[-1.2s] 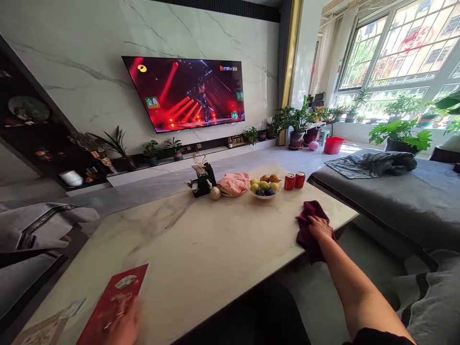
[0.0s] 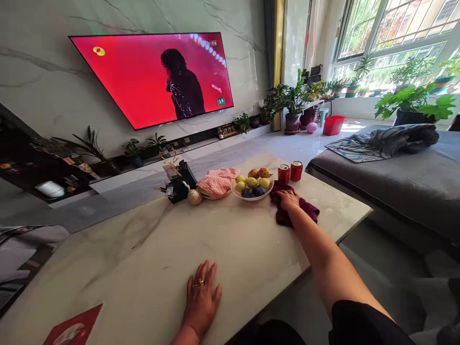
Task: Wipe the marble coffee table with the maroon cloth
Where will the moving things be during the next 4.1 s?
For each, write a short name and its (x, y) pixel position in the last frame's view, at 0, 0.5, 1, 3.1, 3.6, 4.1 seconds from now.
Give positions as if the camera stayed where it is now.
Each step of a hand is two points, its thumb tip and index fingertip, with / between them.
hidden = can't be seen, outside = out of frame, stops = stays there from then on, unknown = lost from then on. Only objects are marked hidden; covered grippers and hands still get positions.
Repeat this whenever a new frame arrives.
maroon cloth: (291, 204) (314, 202) (321, 194) (173, 344) (206, 303) (230, 273)
left hand: (213, 283)/(214, 265) (212, 282)/(212, 266) (212, 284)/(212, 268) outside outside outside
right hand: (281, 199)/(274, 191) (305, 198)/(298, 191) (312, 188)/(311, 182) outside unknown

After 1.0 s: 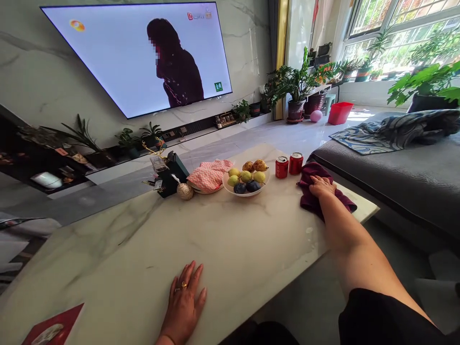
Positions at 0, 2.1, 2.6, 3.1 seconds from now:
maroon cloth: (321, 190) outside (190, 308) (218, 275)
left hand: (198, 286)/(200, 268) outside outside outside
right hand: (311, 184)/(311, 177) outside unknown

